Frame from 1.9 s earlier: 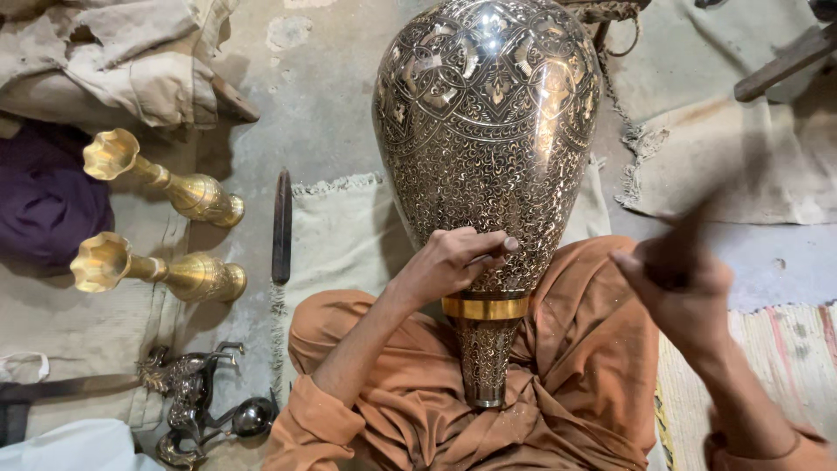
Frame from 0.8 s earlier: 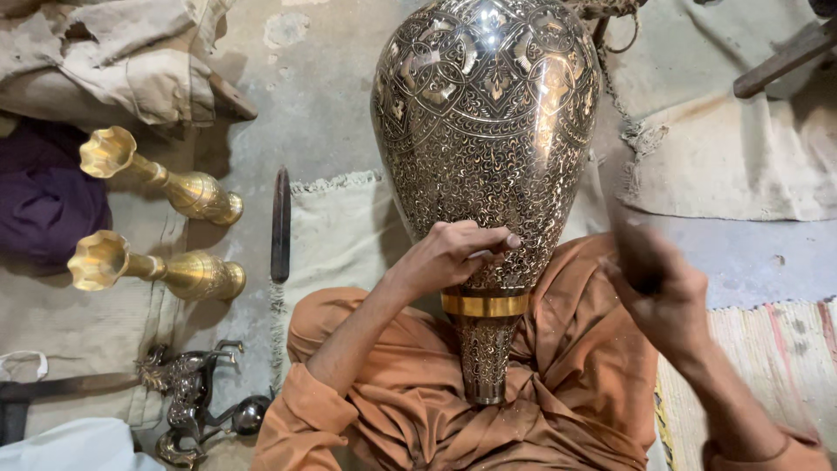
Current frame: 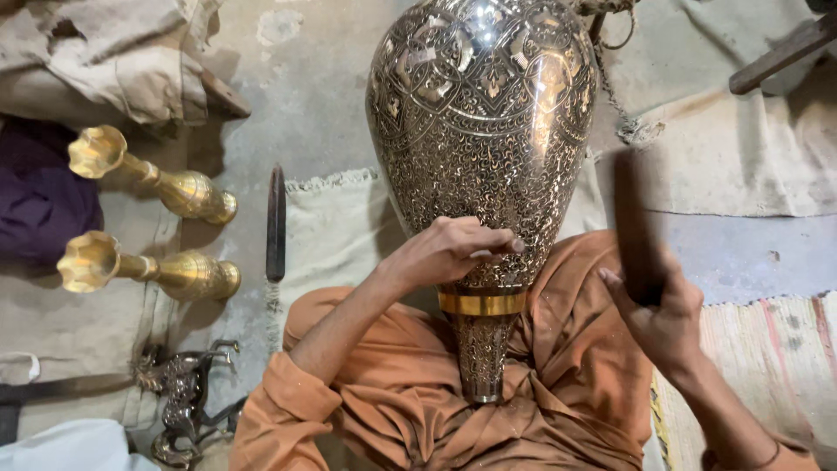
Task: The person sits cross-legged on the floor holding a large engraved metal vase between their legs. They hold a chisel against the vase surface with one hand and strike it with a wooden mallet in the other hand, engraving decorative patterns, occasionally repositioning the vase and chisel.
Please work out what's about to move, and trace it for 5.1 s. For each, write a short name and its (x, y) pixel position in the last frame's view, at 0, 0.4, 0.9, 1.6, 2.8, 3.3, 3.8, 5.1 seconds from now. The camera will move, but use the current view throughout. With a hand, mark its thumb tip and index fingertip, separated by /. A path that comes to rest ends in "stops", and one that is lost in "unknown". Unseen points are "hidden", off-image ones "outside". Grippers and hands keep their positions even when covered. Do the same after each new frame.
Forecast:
long dark wooden mallet stick: (636, 225) (625, 241) (571, 263) (664, 275) (625, 265) (648, 228) (575, 202) (511, 221)
small metal engraving chisel: (505, 249) (508, 251) (497, 249) (510, 257) (354, 293) (441, 246) (446, 241) (447, 242)
left hand: (496, 260)/(517, 243) (494, 261)/(518, 240) (492, 261)/(523, 245) (484, 253)/(523, 250) (369, 283)/(358, 282) (460, 247)/(452, 221) (461, 246)/(465, 235) (461, 245)/(465, 238)
right hand: (614, 278)/(637, 233) (616, 289)/(639, 245) (618, 287)/(638, 254) (616, 290)/(648, 257) (604, 315)/(629, 294) (617, 304)/(641, 274) (601, 257)/(606, 212) (614, 245)/(593, 200)

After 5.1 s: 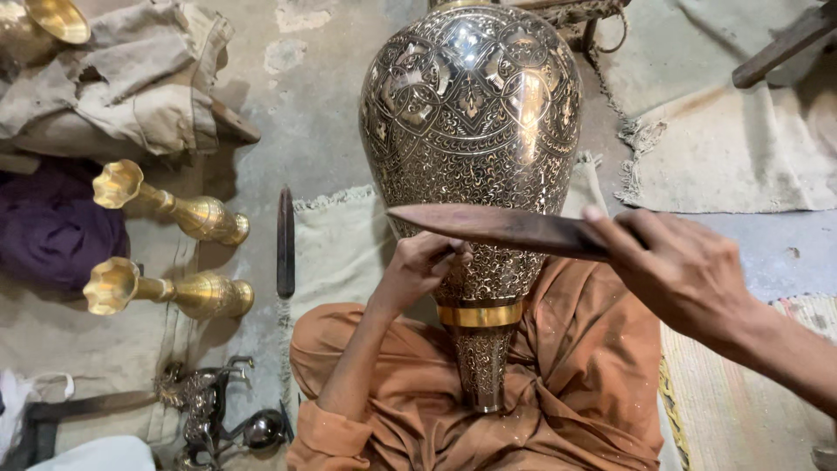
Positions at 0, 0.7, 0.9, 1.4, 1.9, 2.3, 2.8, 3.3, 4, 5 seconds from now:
long dark wooden mallet stick: (510, 229) (572, 208) (556, 213) (518, 237) (737, 199) (507, 240) (718, 190) (539, 236) (541, 198) (460, 174)
small metal engraving chisel: (450, 253) (447, 243) (465, 247) (458, 252) (465, 246) (457, 251) (470, 245) (458, 242) (445, 239) (446, 239)
left hand: (463, 254)/(467, 247) (466, 250)/(460, 236) (468, 253)/(477, 236) (470, 255)/(480, 243) (467, 256)/(478, 235) (471, 256)/(482, 236) (475, 255)/(485, 234) (469, 238)/(474, 233) (469, 233)/(460, 219) (467, 234)/(459, 226)
right hand: (616, 248)/(590, 205) (645, 256)/(642, 201) (637, 251)/(624, 198) (601, 250)/(603, 209) (609, 248)/(634, 234) (595, 257)/(597, 238) (600, 256)/(627, 232) (614, 263)/(607, 222) (652, 222)/(620, 176) (583, 158)/(518, 122)

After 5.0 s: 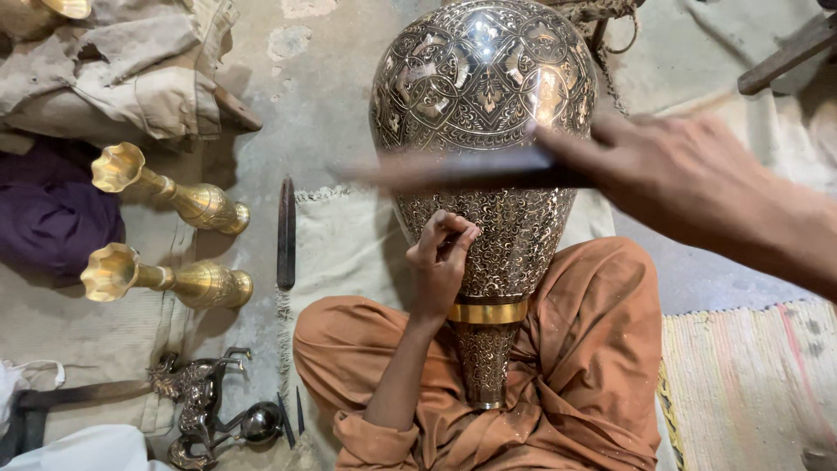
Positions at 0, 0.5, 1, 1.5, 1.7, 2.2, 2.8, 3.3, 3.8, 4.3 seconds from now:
long dark wooden mallet stick: (471, 170) (453, 149) (485, 179) (480, 123) (474, 112) (488, 200) (581, 198) (590, 127) (544, 162) (561, 133)
small metal engraving chisel: (450, 235) (448, 235) (449, 233) (449, 234) (450, 233) (448, 241) (469, 225) (462, 229) (465, 223) (475, 218)
left hand: (472, 231)/(464, 223) (470, 232)/(463, 222) (471, 230)/(466, 221) (471, 232)/(464, 218) (470, 233)/(461, 212) (472, 236)/(461, 215) (491, 228)/(482, 214) (485, 225)/(476, 210) (484, 226)/(481, 210) (484, 230)/(486, 203)
right hand: (596, 158)/(533, 119) (578, 163)/(540, 105) (585, 171)/(549, 124) (572, 173)/(553, 135) (562, 184)/(549, 126) (588, 193)/(546, 153) (644, 233)/(647, 192) (610, 183)/(628, 132) (603, 186)/(572, 148) (606, 215)/(600, 157)

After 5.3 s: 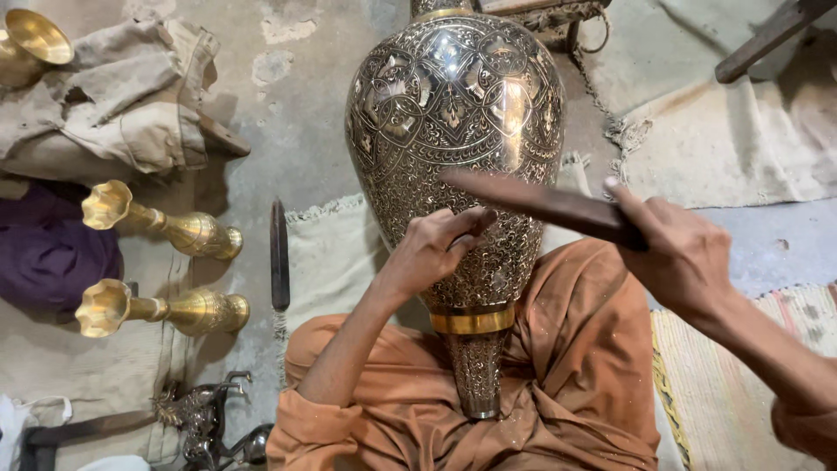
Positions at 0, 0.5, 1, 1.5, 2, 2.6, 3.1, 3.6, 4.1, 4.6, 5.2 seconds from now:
long dark wooden mallet stick: (543, 205) (575, 214) (612, 217) (687, 183) (538, 222) (619, 229) (695, 204) (644, 200) (582, 227) (566, 221) (683, 151)
small metal engraving chisel: (473, 229) (484, 225) (489, 227) (493, 228) (485, 234) (408, 234) (452, 238) (481, 237) (477, 244) (460, 250) (462, 252)
left hand: (473, 236)/(486, 215) (472, 236)/(497, 212) (476, 241)/(501, 212) (474, 242)/(506, 217) (471, 241)/(505, 217) (432, 236)/(420, 222) (474, 254)/(470, 224) (479, 249)/(492, 220) (482, 253)/(491, 232) (471, 259)/(473, 234) (469, 259)/(477, 238)
right hand: (607, 238)/(624, 182) (597, 237)/(601, 197) (616, 234)/(634, 195) (631, 226)/(677, 192) (607, 240)/(626, 213) (621, 290)/(643, 256) (643, 311)/(663, 270) (623, 264)/(665, 229) (634, 272)/(640, 226) (640, 257)/(624, 221) (617, 230)/(666, 197)

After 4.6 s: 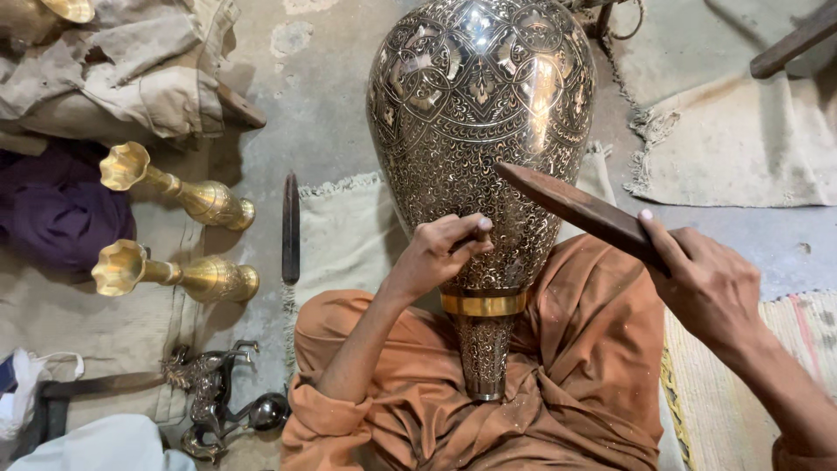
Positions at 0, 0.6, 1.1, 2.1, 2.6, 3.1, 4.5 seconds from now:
long dark wooden mallet stick: (582, 212) (714, 144) (543, 219) (562, 200) (573, 200) (754, 151) (554, 213)
small metal engraving chisel: (473, 234) (475, 237) (478, 235) (484, 230) (483, 229) (482, 228) (492, 232)
right hand: (655, 252)/(642, 215) (637, 222)/(691, 191) (618, 242)/(639, 197) (649, 222)/(626, 187) (646, 222)/(668, 177) (627, 221)/(663, 187) (591, 246)/(616, 194)

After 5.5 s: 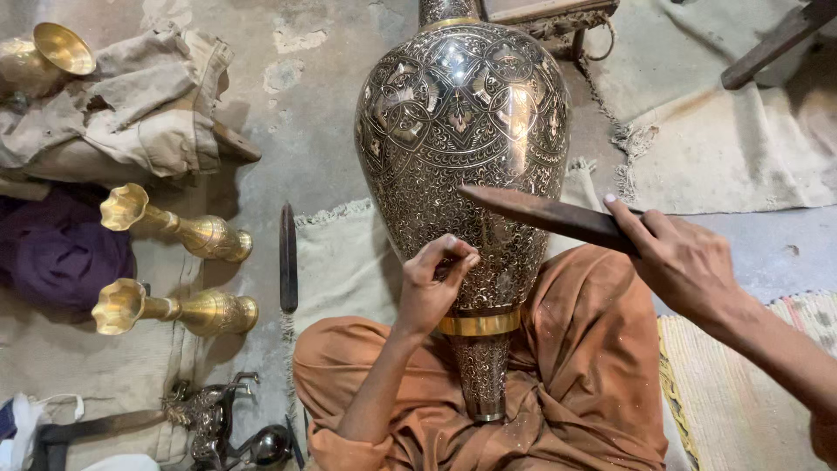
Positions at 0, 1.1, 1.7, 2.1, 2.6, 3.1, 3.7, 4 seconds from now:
long dark wooden mallet stick: (552, 217) (454, 182) (479, 219) (472, 220) (477, 187) (446, 212) (499, 221) (590, 216)
left hand: (474, 257)/(466, 248) (467, 254)/(462, 248) (469, 255)/(464, 249) (467, 254)/(463, 249) (469, 255)/(462, 246) (469, 254)/(460, 249) (473, 256)/(469, 248) (486, 272)/(477, 258)
right hand: (641, 241)/(613, 199) (574, 199)/(536, 155) (569, 194)/(518, 165) (574, 191)/(531, 160) (563, 203)/(528, 165) (548, 214)/(511, 168) (614, 213)/(570, 188) (661, 258)/(656, 212)

